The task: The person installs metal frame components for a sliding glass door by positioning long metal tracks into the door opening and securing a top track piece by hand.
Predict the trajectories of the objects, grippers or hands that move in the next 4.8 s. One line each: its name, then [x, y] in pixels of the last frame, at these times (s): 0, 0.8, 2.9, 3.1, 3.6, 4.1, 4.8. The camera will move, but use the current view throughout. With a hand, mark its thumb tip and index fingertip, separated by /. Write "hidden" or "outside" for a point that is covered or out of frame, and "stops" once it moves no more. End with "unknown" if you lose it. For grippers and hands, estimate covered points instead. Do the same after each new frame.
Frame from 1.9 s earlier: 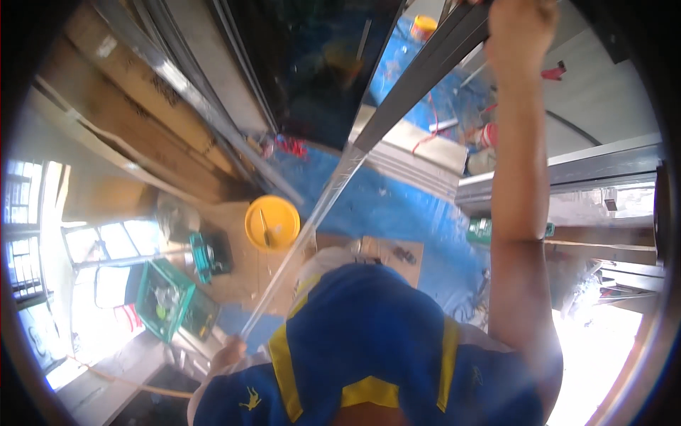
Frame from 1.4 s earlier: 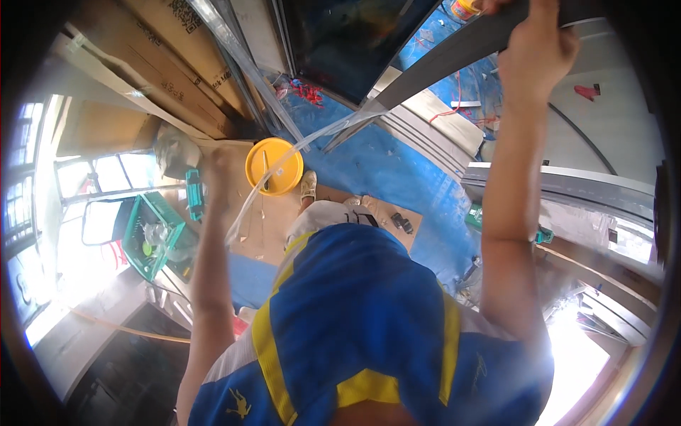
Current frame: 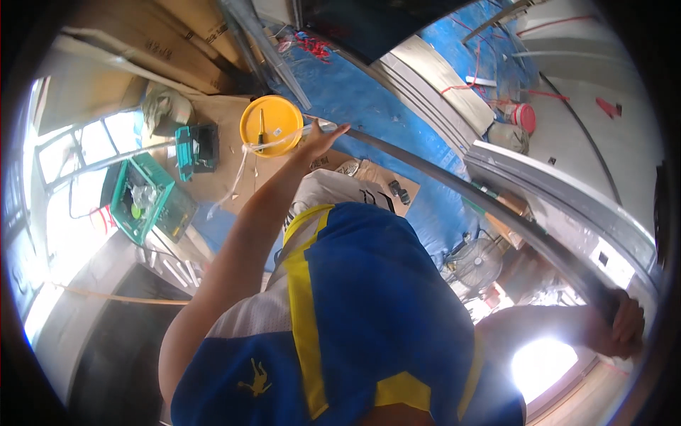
long dark grey metal trim strip: [484, 200] [434, 278] [408, 170] [410, 166] [424, 163] [442, 185] [437, 188]
clear protective film strip: [261, 146] [398, 126] [146, 45] [133, 82] [177, 112] [221, 22] [271, 87]
left hand: [344, 129]/[326, 119] [414, 191]/[394, 186] unknown

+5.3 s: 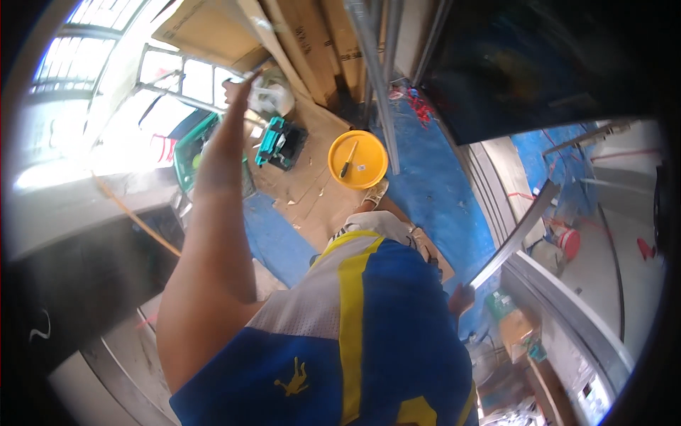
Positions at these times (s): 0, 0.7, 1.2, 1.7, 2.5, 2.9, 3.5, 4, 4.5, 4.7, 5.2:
long dark grey metal trim strip: [479, 279] [439, 275] [431, 265] [479, 319] [577, 277] [609, 207] [605, 171] hidden hidden hidden hidden
left hand: [270, 77]/[242, 81] [456, 245]/[454, 242] [460, 221]/[467, 228] [460, 221]/[472, 222] [529, 224]/[537, 218] [555, 186]/[546, 176] [553, 158]/[540, 149] [611, 118]/[623, 95] unknown
right hand: [458, 286]/[463, 291] [429, 292]/[439, 300] [418, 341]/[417, 334] outside unknown

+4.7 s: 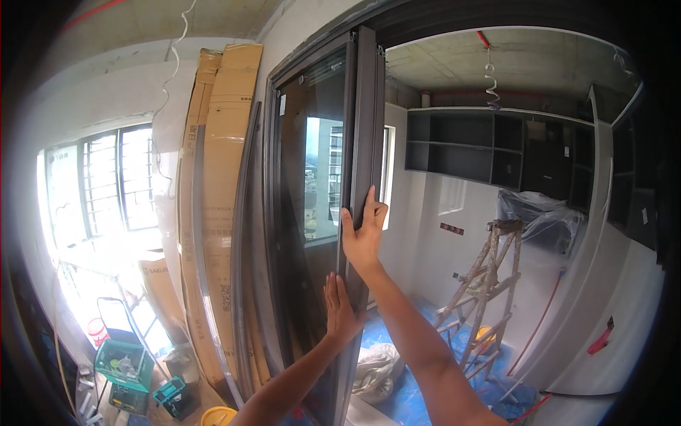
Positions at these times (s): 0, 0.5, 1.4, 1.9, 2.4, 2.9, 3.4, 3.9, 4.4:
long dark grey metal trim strip: [360, 229] [359, 226] [348, 229] [355, 231] [371, 212] [389, 212] [386, 206] stops
left hand: [359, 307]/[338, 277] [360, 310]/[339, 281] [356, 305]/[331, 275] [357, 307]/[331, 277] [361, 299]/[341, 271] [349, 34]/[343, 34] [346, 27]/[343, 30] [343, 26]/[342, 30] [331, 24]/[327, 29]
right hand: [344, 212]/[374, 190] [348, 215]/[377, 190] [338, 206]/[365, 178] [343, 187]/[369, 159] [370, 133]/[396, 107] [387, 136]/[400, 119] stops

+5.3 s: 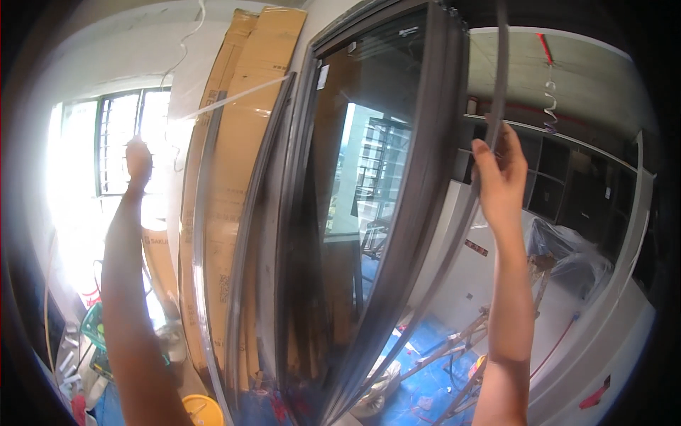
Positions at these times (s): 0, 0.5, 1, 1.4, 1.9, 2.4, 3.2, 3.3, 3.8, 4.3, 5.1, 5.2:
long dark grey metal trim strip: [455, 234] [429, 233] [462, 257] [471, 246] [506, 249] [514, 246] [497, 252] [501, 248] [529, 252] [503, 250] [474, 232] [472, 232]
thin clear protective tape strip: [226, 102] [230, 147] [255, 264] [341, 302] [370, 349] [340, 390] hidden hidden hidden hidden hidden hidden
dark-framed sliding glass door panel: [356, 208] [356, 208] [356, 208] [366, 225] [408, 224] [432, 219] stops
left hand: [140, 142]/[142, 143] [91, 175]/[88, 173] [338, 161]/[332, 158] [383, 215]/[362, 218] [387, 243]/[358, 240] [331, 274]/[285, 276] unknown
right hand: [478, 140]/[484, 122] [449, 131]/[481, 105] [489, 145]/[510, 119] [489, 157]/[506, 129] [527, 172]/[537, 143] [534, 180]/[543, 157] [518, 175]/[525, 151] [520, 174]/[531, 152] [556, 172]/[567, 145] [532, 145]/[546, 117] [489, 119]/[514, 93] [487, 122]/[514, 96]

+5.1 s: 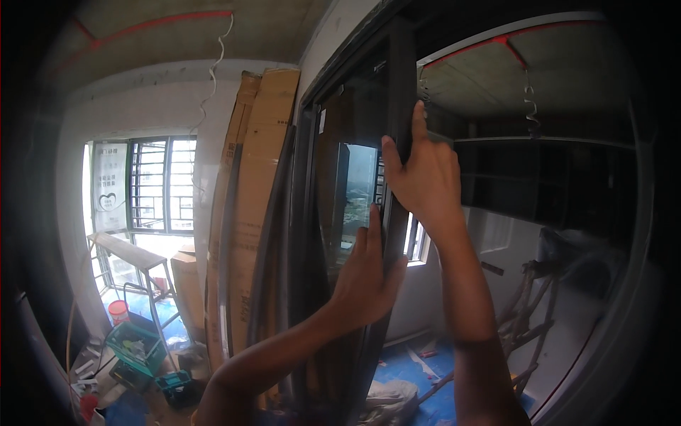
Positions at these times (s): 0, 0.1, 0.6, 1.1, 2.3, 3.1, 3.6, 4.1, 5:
long dark grey metal trim strip: [396, 229] [397, 230] [405, 218] [424, 208] [436, 211] [444, 210] stops
left hand: [402, 261]/[367, 209] [409, 264]/[369, 209] [405, 270]/[379, 210] [420, 273]/[397, 212] [421, 269]/[403, 211] [433, 277]/[409, 210] [435, 273]/[405, 205] stops
right hand: [391, 143]/[424, 114] [393, 146]/[426, 116] [398, 140]/[430, 103] [412, 69]/[439, 47] [421, 64]/[452, 44] [419, 53]/[447, 31] [413, 55]/[448, 32] [417, 52]/[451, 30] [416, 58]/[450, 29]

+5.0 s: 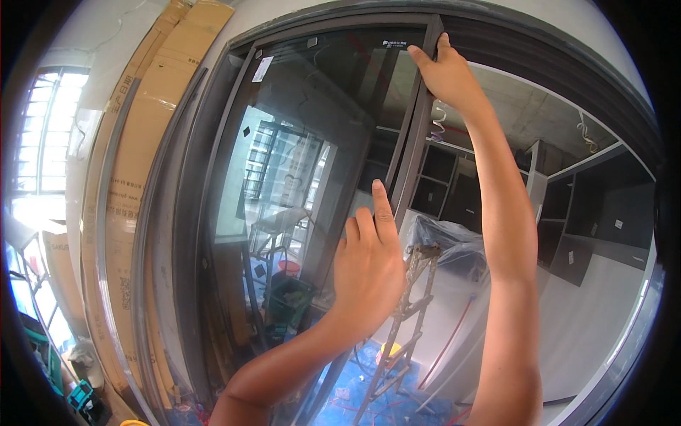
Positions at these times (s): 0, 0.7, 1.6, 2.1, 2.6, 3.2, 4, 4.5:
long dark grey metal trim strip: [403, 192] [403, 188] [398, 190] [389, 190] [390, 193] [396, 201] [368, 269] [361, 292]
left hand: [386, 251]/[373, 187] [382, 247]/[373, 186] [379, 251]/[374, 184] [391, 206]/[367, 213] [391, 208]/[371, 217] [400, 210]/[376, 219] [355, 314]/[340, 306] [360, 316]/[339, 317]
right hand: [412, 51]/[447, 42] [410, 47]/[447, 38] [413, 59]/[427, 53] [404, 53]/[430, 51] [473, 31]/[469, 52] [476, 14]/[476, 36] [482, 116]/[472, 143] [497, 227]/[477, 249]

